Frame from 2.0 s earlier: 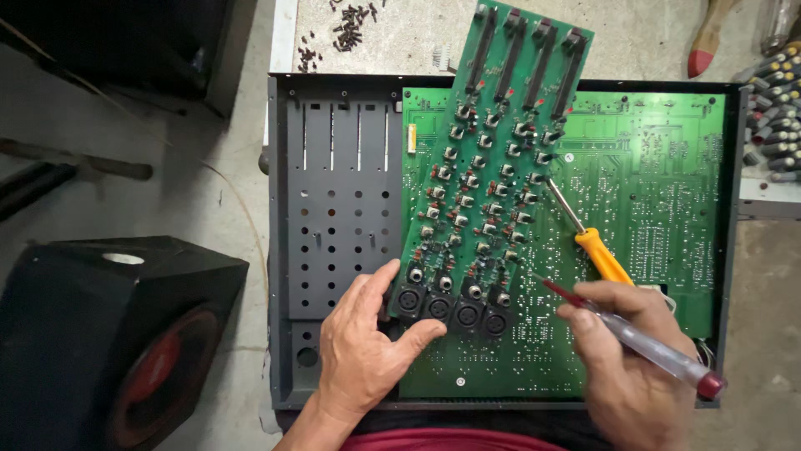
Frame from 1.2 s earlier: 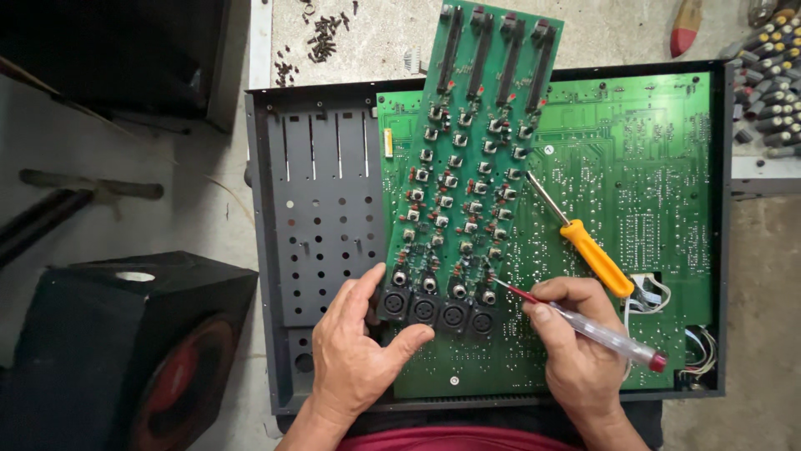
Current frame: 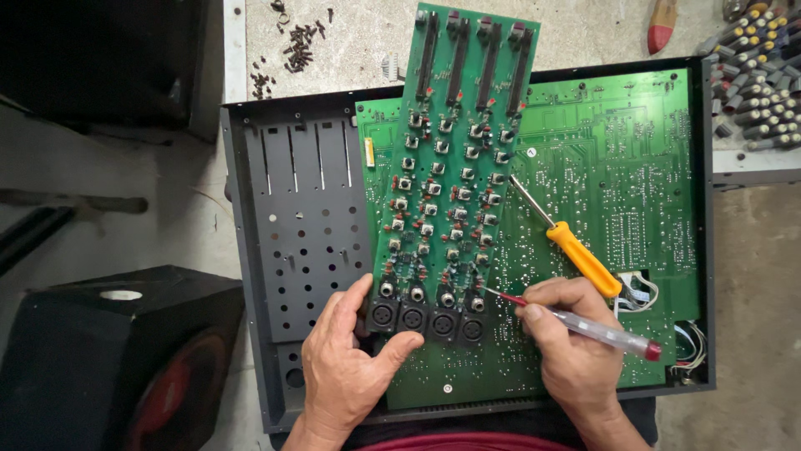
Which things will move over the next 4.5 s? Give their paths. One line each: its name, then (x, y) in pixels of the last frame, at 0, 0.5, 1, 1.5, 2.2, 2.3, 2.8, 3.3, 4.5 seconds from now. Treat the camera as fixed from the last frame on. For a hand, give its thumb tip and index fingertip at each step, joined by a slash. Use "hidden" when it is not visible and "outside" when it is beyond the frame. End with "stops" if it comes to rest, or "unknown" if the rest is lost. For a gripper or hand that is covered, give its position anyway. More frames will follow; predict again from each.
clear tester screwdriver with red cap: (573, 321) (568, 321) (577, 315) (568, 312) (564, 304) (565, 298) (570, 315) (559, 325) (566, 321)
right hand: (532, 310)/(538, 302) (529, 309)/(534, 303) (533, 307)/(537, 298) (527, 304)/(532, 295) (525, 294)/(524, 290) (526, 291)/(526, 287) (529, 303)/(531, 295) (515, 306)/(520, 300) (523, 307)/(526, 300)

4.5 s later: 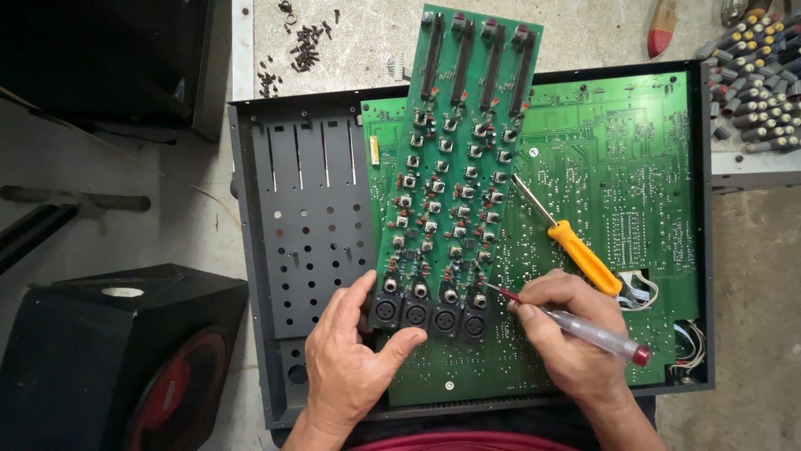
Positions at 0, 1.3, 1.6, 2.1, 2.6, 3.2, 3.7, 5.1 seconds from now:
clear tester screwdriver with red cap: (567, 321) (567, 305) (560, 324) (565, 317) (564, 311) (557, 308) (560, 300) (563, 296)
right hand: (523, 307)/(527, 300) (525, 298)/(525, 288) (516, 304)/(522, 295) (522, 305)/(523, 297) (523, 301)/(519, 293) (516, 298)/(517, 287) (518, 291)/(517, 283) (522, 286)/(521, 275)

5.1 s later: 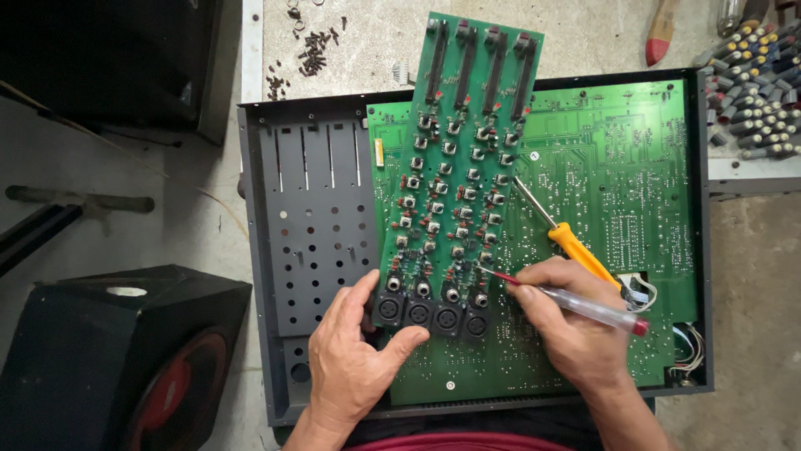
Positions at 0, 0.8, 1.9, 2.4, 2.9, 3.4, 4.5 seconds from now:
clear tester screwdriver with red cap: (563, 298) (547, 340) (526, 335) (510, 340) (543, 302) (599, 299) (577, 298)
right hand: (523, 289)/(522, 278) (515, 315)/(523, 300) (485, 311)/(509, 297) (475, 311)/(491, 302) (499, 285)/(511, 277) (567, 290)/(568, 278) (545, 288)/(546, 278)

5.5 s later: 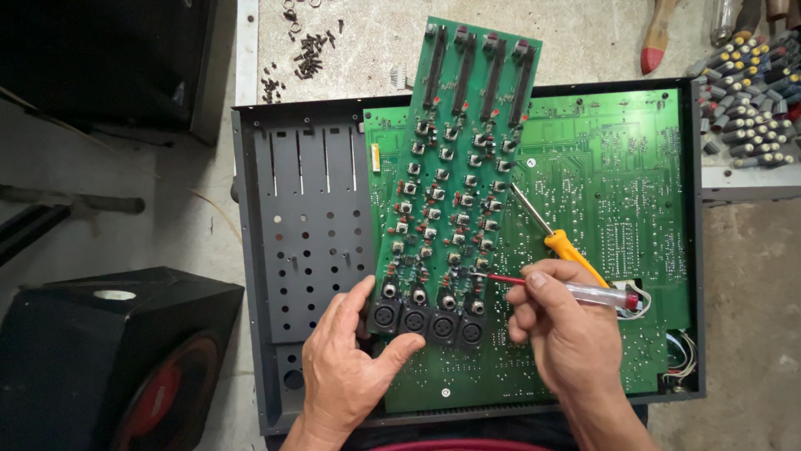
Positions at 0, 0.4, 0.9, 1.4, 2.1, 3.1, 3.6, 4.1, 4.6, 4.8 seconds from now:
clear tester screwdriver with red cap: (559, 288) (558, 282) (556, 285) (572, 295) (550, 345) (496, 350) (507, 353) (522, 365) stops
right hand: (541, 278)/(534, 272) (543, 271)/(533, 268) (544, 270)/(531, 268) (558, 282)/(550, 282) (517, 326)/(522, 312) (474, 325)/(478, 309) (482, 330)/(489, 316) (494, 345)/(507, 327) (503, 345)/(511, 327) (506, 345)/(512, 327)

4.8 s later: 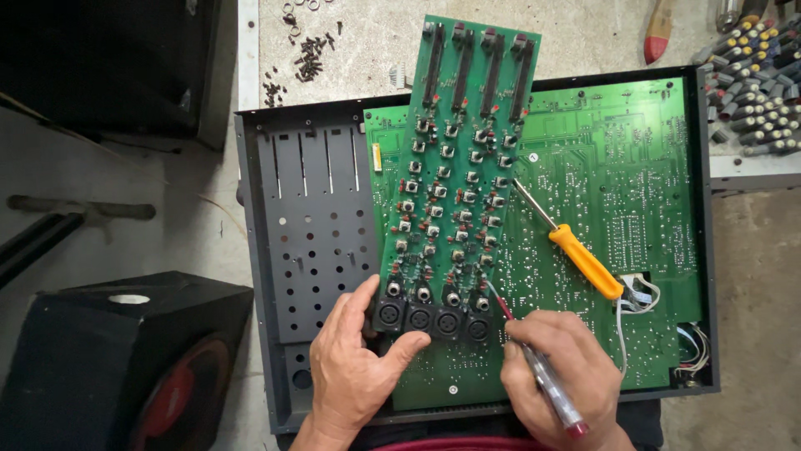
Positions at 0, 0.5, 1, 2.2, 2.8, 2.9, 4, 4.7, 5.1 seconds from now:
clear tester screwdriver with red cap: (533, 358) (523, 350) (519, 340) (494, 344) (497, 338) (493, 341) (503, 334) stops
right hand: (513, 342)/(519, 323) (495, 334)/(508, 317) (489, 322)/(506, 302) (469, 319)/(487, 305) (467, 316)/(485, 302) (463, 319)/(480, 305) (470, 315)/(487, 300) stops

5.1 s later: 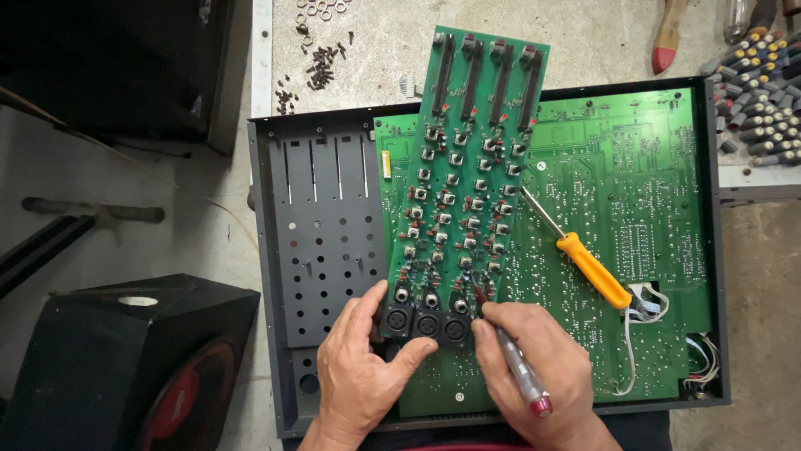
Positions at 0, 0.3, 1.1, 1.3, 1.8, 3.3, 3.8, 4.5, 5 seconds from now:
clear tester screwdriver with red cap: (509, 346) (510, 347) (512, 349) (513, 347) (505, 345) (591, 300) (577, 294) (565, 292) (584, 299)
right hand: (479, 322)/(491, 308) (480, 323)/(493, 307) (482, 323)/(497, 307) (482, 321)/(496, 308) (475, 320)/(489, 307) (561, 298)/(566, 278) (547, 292)/(552, 275) (529, 290)/(534, 275) (554, 292)/(560, 277)

